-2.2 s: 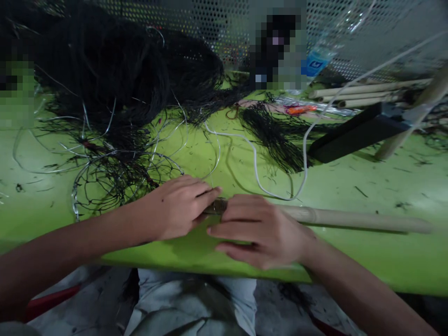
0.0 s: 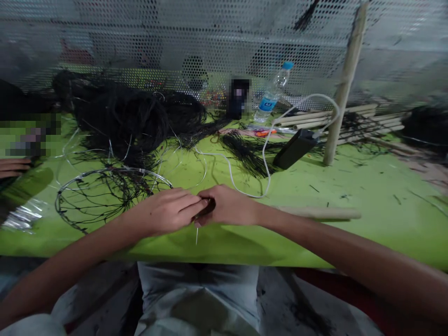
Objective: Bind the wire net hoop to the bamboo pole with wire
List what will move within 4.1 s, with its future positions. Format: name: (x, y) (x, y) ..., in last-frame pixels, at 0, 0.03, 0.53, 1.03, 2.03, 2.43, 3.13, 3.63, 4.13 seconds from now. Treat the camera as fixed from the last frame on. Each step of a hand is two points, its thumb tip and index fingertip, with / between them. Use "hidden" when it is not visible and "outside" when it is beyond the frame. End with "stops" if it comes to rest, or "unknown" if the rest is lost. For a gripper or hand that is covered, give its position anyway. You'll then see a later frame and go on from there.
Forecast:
bamboo pole: (283, 212) (283, 212) (279, 217) (301, 221) (248, 212) (248, 212) (280, 206) (276, 202) (273, 203)
wire hoop with black net: (112, 198) (111, 199) (100, 201) (107, 196) (114, 200) (116, 196) (130, 198) (132, 194) (134, 199)
short binding wire: (197, 230) (197, 230) (208, 213) (206, 211) (201, 207) stops
left hand: (196, 212)/(204, 203) (196, 212)/(205, 203) (200, 203)/(203, 205) (202, 201)/(207, 203) (194, 200)/(199, 196) (198, 200)/(198, 186) (195, 211)/(197, 215) (196, 210)/(197, 214) (193, 212)/(194, 212)
right hand: (197, 222)/(202, 214) (197, 222)/(202, 213) (201, 218)/(205, 210) (202, 220)/(211, 217) (193, 199)/(196, 206) (190, 198)/(193, 198) (193, 195)/(196, 195) (199, 197)/(197, 201) (200, 196)/(197, 200)

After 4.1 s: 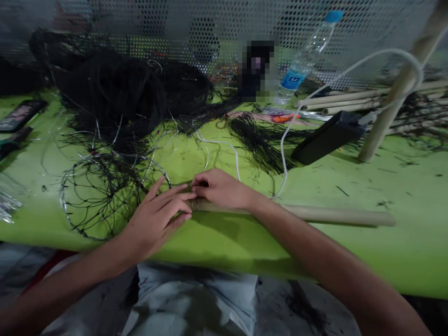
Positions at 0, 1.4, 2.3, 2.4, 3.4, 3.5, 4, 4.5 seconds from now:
bamboo pole: (290, 212) (292, 214) (292, 216) (292, 217) (290, 218) (290, 218) (284, 213) (277, 213)
wire hoop with black net: (112, 194) (116, 198) (111, 203) (111, 204) (108, 208) (108, 207) (103, 203) (105, 202)
short binding wire: (196, 203) (193, 199) (192, 208) (192, 208) (191, 208) (191, 208) (185, 210) (192, 210)
left hand: (186, 212)/(188, 211) (182, 219)/(191, 217) (183, 222)/(184, 221) (184, 223)/(185, 221) (187, 208)/(182, 209) (187, 203)/(182, 205) (188, 201)/(184, 204) (179, 212)/(176, 219)
right hand: (197, 192)/(194, 196) (194, 184)/(193, 187) (191, 190)/(187, 193) (192, 191)/(187, 193) (188, 191)/(186, 193) (188, 193)/(186, 194) (190, 196)/(187, 199) (188, 193)/(187, 193)

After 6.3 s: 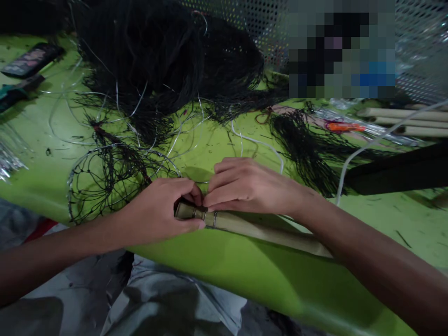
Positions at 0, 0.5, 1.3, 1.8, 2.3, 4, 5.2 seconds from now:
bamboo pole: (305, 243) (297, 239) (299, 240) (300, 241) (305, 244) (315, 250) (333, 271)
wire hoop with black net: (120, 182) (127, 178) (126, 180) (125, 180) (129, 181) (126, 185) (61, 217)
green-handled pliers: (14, 94) (14, 94) (14, 94) (14, 94) (14, 94) (14, 94) outside
left hand: (203, 218)/(201, 204) (207, 219)/(209, 213) (209, 218)/(209, 211) (209, 216)/(209, 203) (211, 212)/(214, 215) (201, 229)/(206, 206) (19, 91)/outside
right hand: (210, 209)/(207, 207) (217, 203)/(208, 208) (213, 207)/(213, 205) (213, 206)/(211, 205) (215, 209)/(208, 211) (216, 215)/(215, 210) (272, 184)/(264, 181)

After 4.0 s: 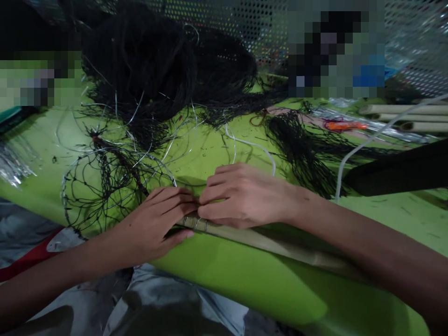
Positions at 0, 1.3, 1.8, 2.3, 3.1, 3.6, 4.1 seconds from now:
bamboo pole: (301, 253) (318, 274) (318, 274) (318, 274) (300, 250) (299, 251) (294, 253)
wire hoop with black net: (115, 189) (50, 218) (50, 218) (50, 218) (117, 180) stops
green-handled pliers: (10, 119) outside hidden hidden (277, 185) (261, 173) (245, 161)
left hand: (192, 231)/(198, 209) (30, 106)/(6, 106) unknown
right hand: (205, 217)/(206, 212) (262, 186)/(254, 183) (264, 157)/(257, 120) unknown

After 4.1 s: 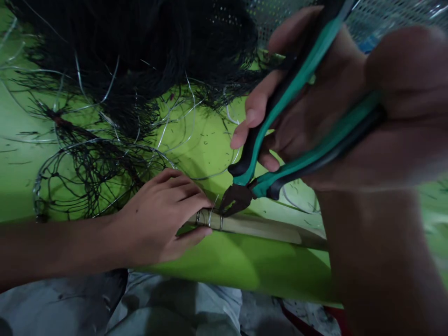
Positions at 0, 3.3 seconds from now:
bamboo pole: (305, 238) (314, 249)
wire hoop with black net: (102, 185) (95, 193)

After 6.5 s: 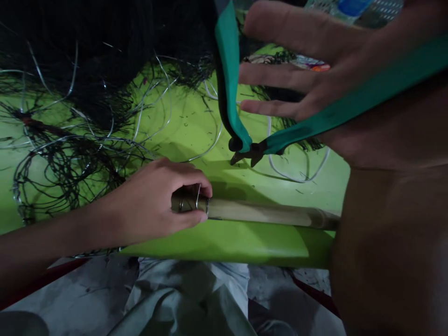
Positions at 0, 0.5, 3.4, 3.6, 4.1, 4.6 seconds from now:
bamboo pole: (301, 217) (312, 219) (279, 195) (278, 194) (273, 199) (263, 207)
wire hoop with black net: (81, 182) (81, 182) (72, 166) (74, 164) (67, 166) (64, 173)
green-handled pliers: hidden (269, 121) (241, 108) (241, 106) (248, 110) (233, 119)
left hand: (207, 209)/(208, 199) (208, 211)/(209, 202) (196, 192)/(192, 173) (197, 192)/(194, 172) (195, 193)/(195, 173) (192, 194)/(195, 171)

